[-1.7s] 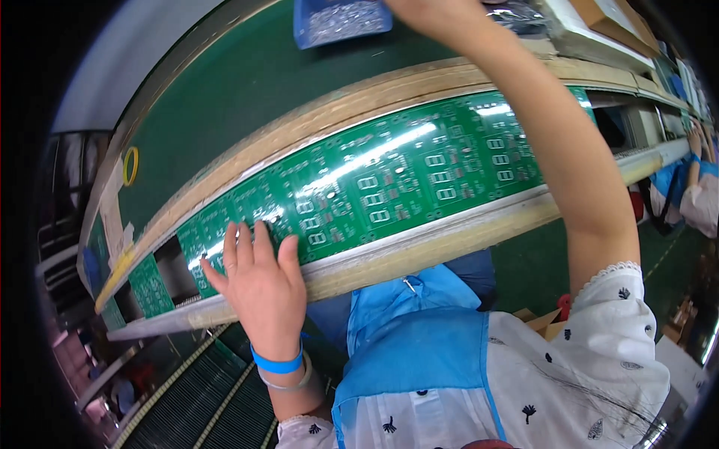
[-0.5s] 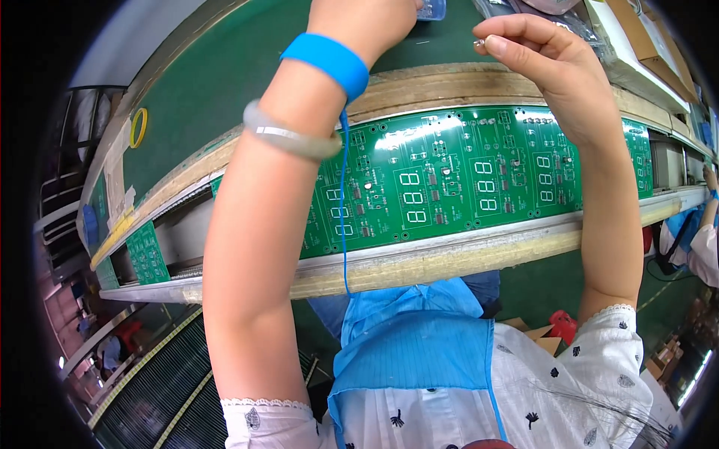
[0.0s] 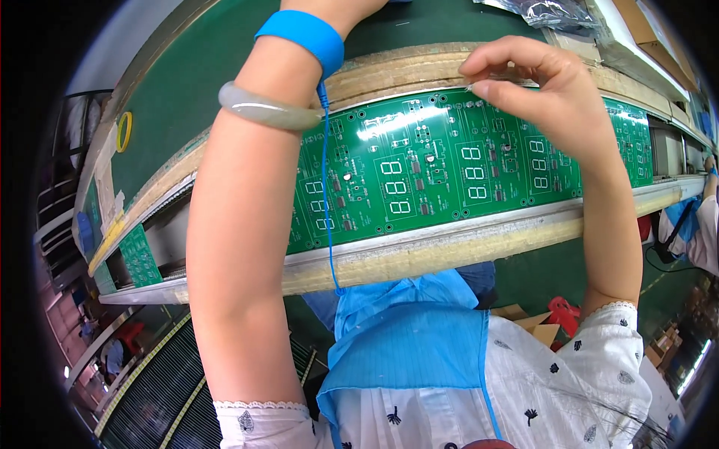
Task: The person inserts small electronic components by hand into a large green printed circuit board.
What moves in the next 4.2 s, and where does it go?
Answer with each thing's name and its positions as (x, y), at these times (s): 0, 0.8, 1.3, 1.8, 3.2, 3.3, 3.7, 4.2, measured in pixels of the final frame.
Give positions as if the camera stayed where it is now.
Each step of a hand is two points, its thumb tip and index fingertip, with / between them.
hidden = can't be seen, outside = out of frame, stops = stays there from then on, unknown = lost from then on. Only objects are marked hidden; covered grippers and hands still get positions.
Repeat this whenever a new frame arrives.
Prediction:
green circuit board panel: (485, 154) (485, 154) (485, 154) (485, 154) (491, 151) (493, 150) (505, 156) (505, 156)
small clear LED: (469, 86) (461, 101) (461, 101) hidden hidden hidden hidden hidden
small clear LED: hidden hidden (434, 70) (450, 97) hidden hidden hidden hidden
left hand: outside (413, 49)/(418, 37) (426, 69)/(430, 57) (437, 98)/(439, 86) (378, 164)/(377, 152) (372, 189)/(374, 173) (352, 116)/(354, 98) outside
right hand: (480, 87)/(468, 72) (481, 102)/(456, 86) (478, 103)/(458, 85) (489, 91)/(475, 62) (480, 240)/(475, 188) (480, 245)/(481, 184) (508, 135)/(498, 101) outside

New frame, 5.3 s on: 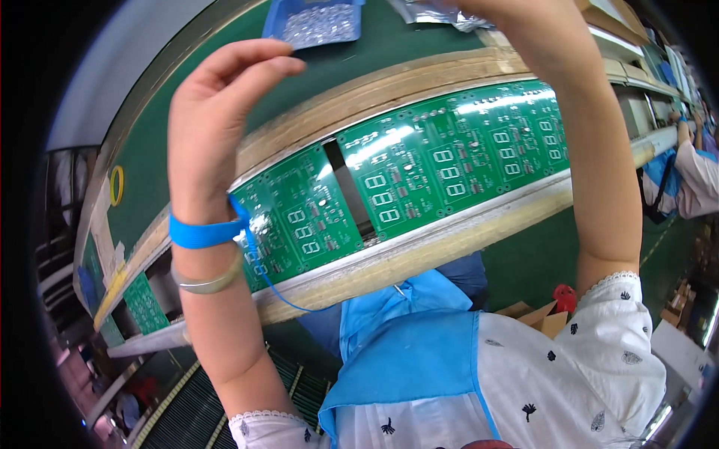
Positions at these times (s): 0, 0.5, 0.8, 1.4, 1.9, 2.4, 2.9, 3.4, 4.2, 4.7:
small clear LED: hidden (396, 92) (395, 106) (384, 126) hidden hidden hidden hidden hidden hidden
small clear LED: hidden hidden (354, 115) (361, 116) (358, 118) (355, 119) (362, 121) (371, 133) hidden hidden
left hand: (284, 59)/(292, 47) (339, 117)/(341, 101) (345, 122)/(346, 107) (349, 126)/(350, 112) (347, 125)/(349, 112) (346, 125)/(349, 115) (351, 127)/(351, 117) (359, 134)/(361, 125) stops
right hand: outside (409, 91)/(397, 81) (409, 104)/(399, 95) (401, 122)/(381, 114) (398, 119)/(369, 113) (395, 122)/(363, 119) (403, 113)/(390, 107) stops

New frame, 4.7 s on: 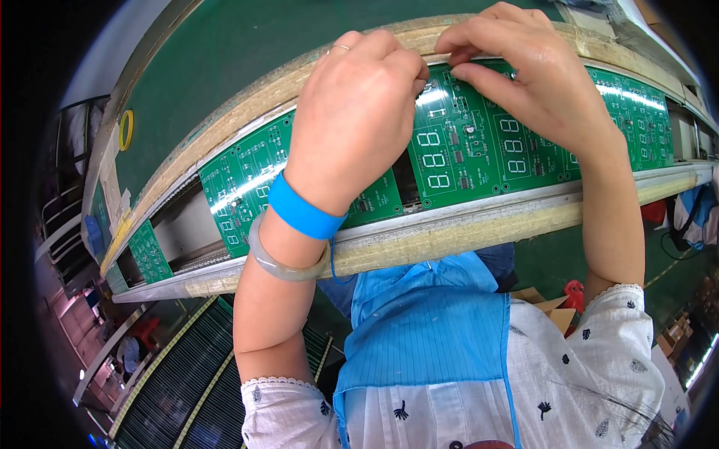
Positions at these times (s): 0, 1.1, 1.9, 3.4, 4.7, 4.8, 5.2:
left hand: (409, 81)/(412, 74) (398, 87)/(400, 82) outside outside (384, 76)/(388, 59) (382, 74)/(386, 56) (376, 67)/(380, 50)
right hand: (465, 74)/(452, 53) outside outside (443, 0)/outside (456, 71)/(447, 62) (462, 66)/(447, 54) (452, 68)/(438, 55)

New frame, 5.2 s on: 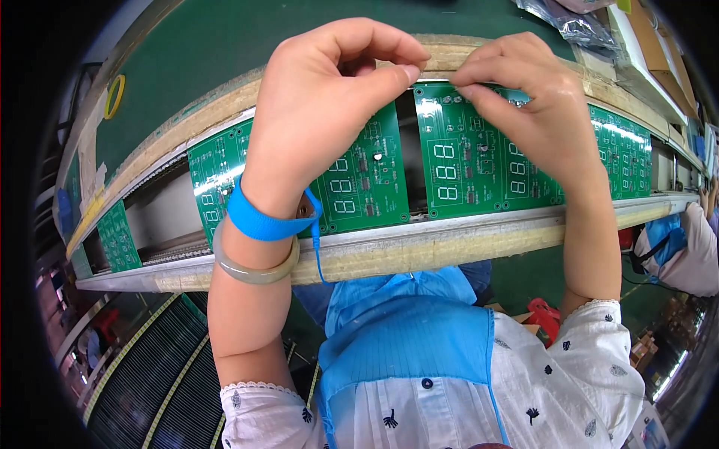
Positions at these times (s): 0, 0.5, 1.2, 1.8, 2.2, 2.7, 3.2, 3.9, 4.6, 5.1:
left hand: (409, 74)/(414, 57) (402, 70)/(400, 57) (400, 75)/(400, 66) (402, 70)/(400, 54) (426, 72)/(427, 49) (423, 79)/(430, 61) (407, 97)/(410, 89) stops
right hand: (476, 90)/(466, 75) (453, 100)/(443, 87) (450, 100)/(448, 88) (448, 93)/(444, 77) (456, 82)/(451, 70) (468, 82)/(459, 79) (478, 61)/(474, 56) (476, 61)/(472, 62) stops

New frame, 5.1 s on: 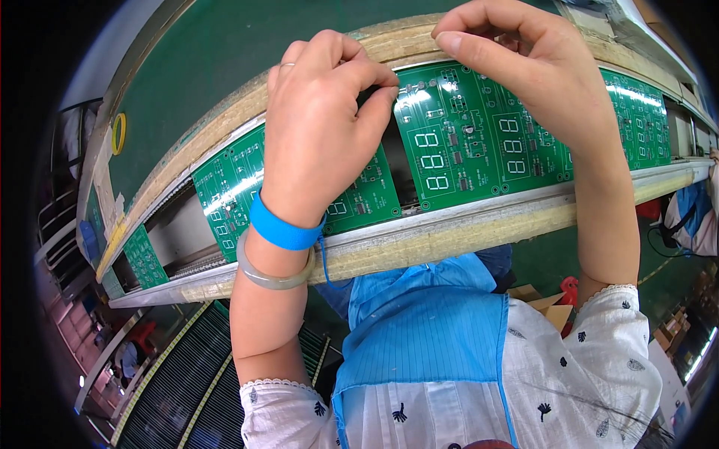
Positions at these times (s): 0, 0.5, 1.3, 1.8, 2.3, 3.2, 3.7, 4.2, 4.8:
green circuit board panel: (521, 128) (521, 128) (521, 128) (505, 116) (577, 119) (633, 111) (642, 111) (653, 114) (671, 117)
left hand: (381, 93)/(379, 78) (380, 91)/(383, 86) (388, 92)/(383, 85) (301, 35)/(298, 37) (284, 40)/(287, 44) (289, 43)/(291, 49) (298, 45)/(293, 51) (301, 45)/(295, 54) (297, 51)/(296, 58)
right hand: (443, 41)/(442, 42) (445, 41)/(444, 42) (445, 38)/(444, 42) (418, 206)/(409, 147) (462, 178)/(499, 117) (595, 121)/(595, 111) (599, 119)/(604, 115) (620, 120)/(621, 116) (653, 121)/(653, 115)

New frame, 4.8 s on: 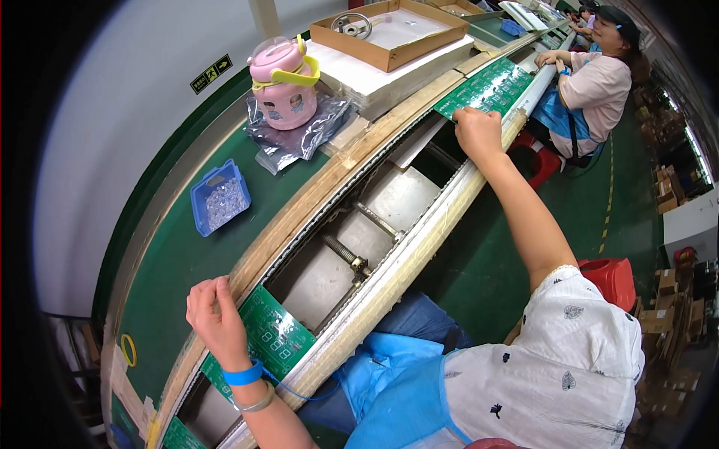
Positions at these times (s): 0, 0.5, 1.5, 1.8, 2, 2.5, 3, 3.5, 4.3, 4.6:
green circuit board panel: (467, 103) (490, 85) (509, 71) (515, 67) stops
green circuit board panel: (182, 436) (182, 436) outside (188, 428) (200, 411) (197, 377) stops
left hand: (222, 281)/(224, 284) (221, 284)/(224, 285) (201, 412)/(201, 421) (226, 405)/(219, 422) (270, 381)/(246, 397) (252, 323)/(231, 314) (223, 201)/(225, 199) (223, 194)/(225, 192) (257, 216)/(258, 196) (276, 237)/(272, 221)
right hand: (460, 124)/(457, 121) (486, 103)/(481, 101) (361, 147)/(349, 131) (334, 250)/(314, 240) (338, 270)/(321, 257) (319, 192)/(315, 182) (241, 183)/(232, 178) (236, 170)/(236, 172) (301, 189)/(292, 186) (307, 198)/(299, 194)

